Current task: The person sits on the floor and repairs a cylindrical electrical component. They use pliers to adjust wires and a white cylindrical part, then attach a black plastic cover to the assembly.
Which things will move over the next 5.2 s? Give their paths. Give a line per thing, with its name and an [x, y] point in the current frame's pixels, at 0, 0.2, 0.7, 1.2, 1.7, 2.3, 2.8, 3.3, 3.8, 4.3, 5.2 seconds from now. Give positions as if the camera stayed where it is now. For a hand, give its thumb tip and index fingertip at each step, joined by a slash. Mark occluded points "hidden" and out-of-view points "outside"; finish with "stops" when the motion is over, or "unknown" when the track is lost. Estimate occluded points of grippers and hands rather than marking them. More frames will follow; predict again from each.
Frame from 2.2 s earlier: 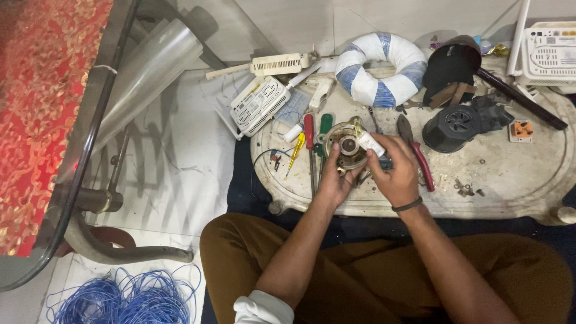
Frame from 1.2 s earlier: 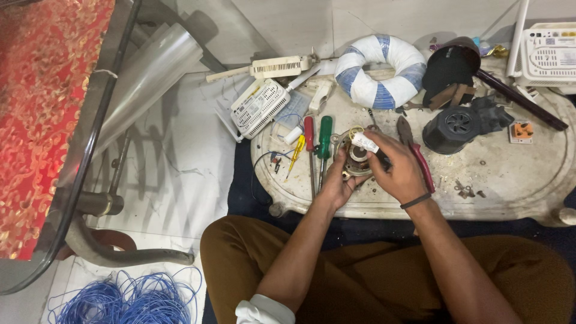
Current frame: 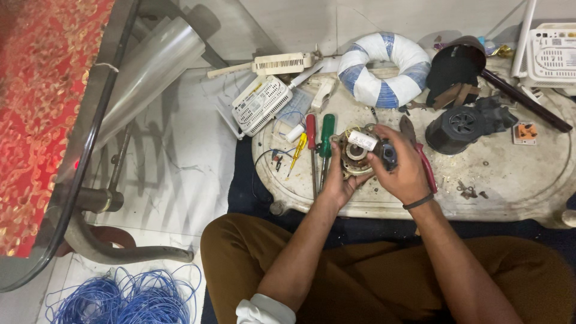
round metal motor body with windings: [356, 152] [357, 153] [362, 155] [364, 157] [361, 156] [354, 152] [353, 150] [354, 150] [348, 147] [346, 146] [344, 145]
white cylindrical capacitor with yellow wires: [362, 140] [362, 140] [374, 135] [380, 135] [380, 135] [372, 130] [371, 133] [375, 134] [361, 143] [353, 141] [347, 140]
round black motor cover: [387, 155] [387, 155] [387, 155] [387, 155] [387, 155] [387, 155] [387, 155] [387, 155] [387, 155] [387, 155] [399, 135]
left hand: [331, 144]/[356, 142] [333, 145]/[359, 144] [344, 145]/[361, 144] [351, 149]/[364, 149] [344, 148]/[362, 145] [333, 145]/[354, 141] [330, 144]/[352, 140] [329, 145]/[354, 140] [326, 145]/[351, 138] [324, 145]/[346, 138] [319, 142]/[340, 135]
right hand: [369, 156]/[380, 125] [371, 152]/[372, 137] [387, 140]/[386, 128] [385, 139]/[386, 124] [377, 145]/[385, 120] [380, 147]/[381, 125] [374, 153]/[378, 128] [372, 152]/[380, 126] [360, 162]/[369, 139] [393, 139]/[397, 121] [380, 150]/[421, 113]

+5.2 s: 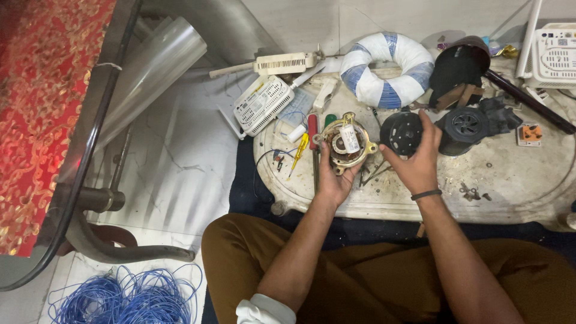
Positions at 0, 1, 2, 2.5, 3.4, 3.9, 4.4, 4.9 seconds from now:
round metal motor body with windings: [346, 144] [343, 144] [351, 149] [343, 151] [345, 153] [342, 149] [329, 143] [331, 144]
white cylindrical capacitor with yellow wires: [349, 139] [348, 138] [392, 131] [379, 134] [382, 143] [393, 142] [380, 142] [367, 145]
round black motor cover: [401, 134] [385, 155] stops
left hand: [321, 141]/[341, 133] [320, 143]/[339, 136] [333, 144]/[350, 139] [312, 145]/[348, 138] [316, 150]/[351, 142] [315, 147]/[348, 140] [298, 147]/[335, 129] [303, 149]/[341, 132]
right hand: [382, 149]/[424, 112] [373, 180]/[398, 130] [395, 138]/[399, 123] [386, 143]/[385, 127] [390, 150]/[386, 132] [406, 149]/[401, 130] [386, 149]/[383, 132] [371, 150]/[369, 129]

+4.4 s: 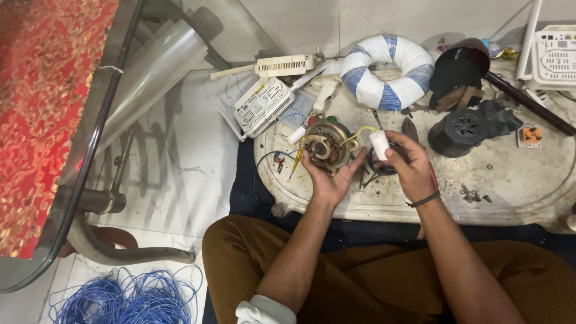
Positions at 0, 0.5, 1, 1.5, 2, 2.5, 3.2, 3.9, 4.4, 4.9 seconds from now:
round metal motor body with windings: [329, 146] [331, 146] [334, 146] [337, 146] [335, 145] [333, 143] [344, 144] [352, 150] stops
white cylindrical capacitor with yellow wires: [381, 145] [367, 147] [367, 146] [388, 136] [371, 151] [357, 168] hidden hidden hidden hidden
round black motor cover: [382, 161] [382, 161] [382, 161] [382, 161] [382, 161] [380, 157] [389, 140] [361, 149] stops
left hand: [298, 150]/[336, 132] [304, 151]/[342, 134] [307, 149]/[342, 134] [311, 147]/[339, 131] [316, 148]/[332, 138] [315, 146]/[330, 139] [325, 144]/[342, 140] [320, 144]/[353, 138] stops
right hand: [386, 151]/[383, 135] [371, 152]/[369, 132] [368, 156]/[369, 132] [385, 147]/[395, 125] [373, 161]/[375, 142] [370, 177]/[369, 144] [370, 155]/[412, 114] [348, 175]/[373, 128] [346, 180]/[368, 127] [345, 181]/[365, 129]

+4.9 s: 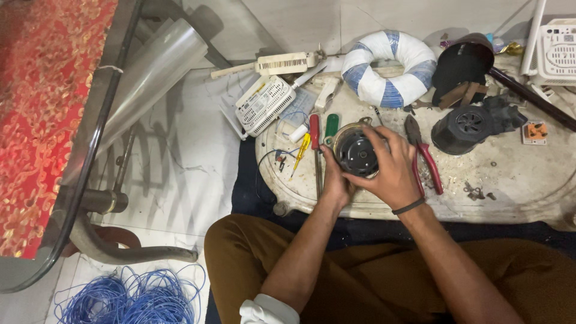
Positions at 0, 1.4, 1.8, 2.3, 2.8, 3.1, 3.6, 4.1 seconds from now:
round black motor cover: [358, 153] [366, 155] [361, 158] [361, 153] [362, 152] [360, 152] [349, 152] [339, 161]
left hand: [321, 147]/[353, 139] [324, 149]/[355, 144] [324, 147]/[354, 142] [327, 144]/[354, 140] [335, 142]/[348, 142] [331, 141]/[349, 141] [321, 146]/[343, 141] [315, 147]/[345, 143]
right hand: [347, 181]/[366, 129] [351, 181]/[356, 131] [342, 182]/[361, 128] [346, 180]/[370, 123] [357, 172]/[370, 127] [352, 178]/[374, 125] [390, 148]/[397, 119] [398, 175]/[433, 135]

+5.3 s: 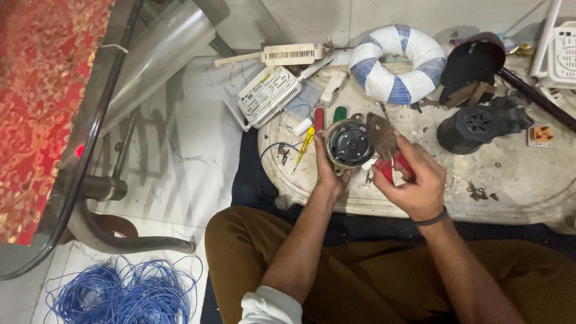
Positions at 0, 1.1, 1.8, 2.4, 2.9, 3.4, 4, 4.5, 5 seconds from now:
red-handled pliers: [389, 153] [367, 159] [381, 162] [375, 158] [379, 154] [380, 155] [377, 150] [366, 163] [374, 155]
left hand: [312, 140]/[345, 132] [310, 137]/[343, 127] [309, 137]/[339, 124] [312, 134]/[342, 125] [312, 135]/[338, 126] [314, 134]/[343, 126] [315, 133]/[346, 129] [320, 134]/[346, 127] [322, 133]/[349, 130]
right hand: [376, 168]/[395, 131] [367, 177]/[370, 142] [374, 167]/[390, 133] [373, 170]/[375, 140] [374, 169]/[383, 136] [374, 169]/[388, 136] [371, 164]/[383, 130] [363, 174]/[369, 143] [370, 170]/[381, 135]

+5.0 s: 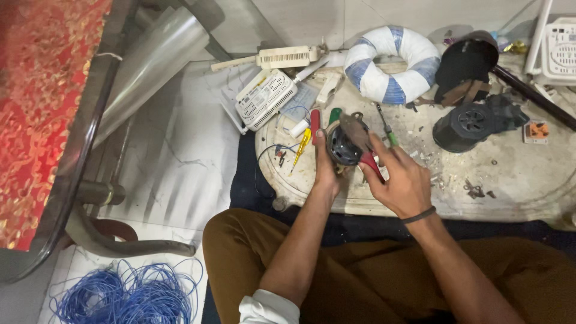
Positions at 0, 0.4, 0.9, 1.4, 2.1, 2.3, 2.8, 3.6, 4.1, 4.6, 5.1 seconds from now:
round metal motor body with windings: [346, 144] [343, 146] [346, 146] [341, 143] [341, 142] [342, 140] [345, 141] [356, 135] [362, 136] [360, 140] [363, 140]
round black motor cover: [347, 144] [345, 144] [348, 143] [342, 141] [343, 140] [346, 139] [350, 138] [375, 145] [379, 144] [380, 148] [379, 152]
red-handled pliers: [365, 153] [365, 156] [360, 159] [364, 154] [365, 152] [378, 148] [370, 170] [395, 153] stops
left hand: [316, 132]/[343, 127] [314, 133]/[341, 126] [315, 132]/[342, 124] [311, 134]/[338, 124] [313, 132]/[339, 125] [314, 132]/[339, 121] [316, 131]/[339, 123] [359, 145]/[350, 122] [338, 143]/[339, 113] [339, 142]/[348, 124] [352, 149]/[349, 130]
right hand: [363, 167]/[373, 132] [364, 169]/[371, 138] [360, 174]/[368, 142] [362, 170]/[376, 136] [363, 167]/[375, 137] [369, 160]/[389, 130] [363, 180]/[382, 151] [369, 163]/[382, 140] [383, 157]/[385, 152] [371, 168]/[384, 141] [381, 162]/[382, 152]

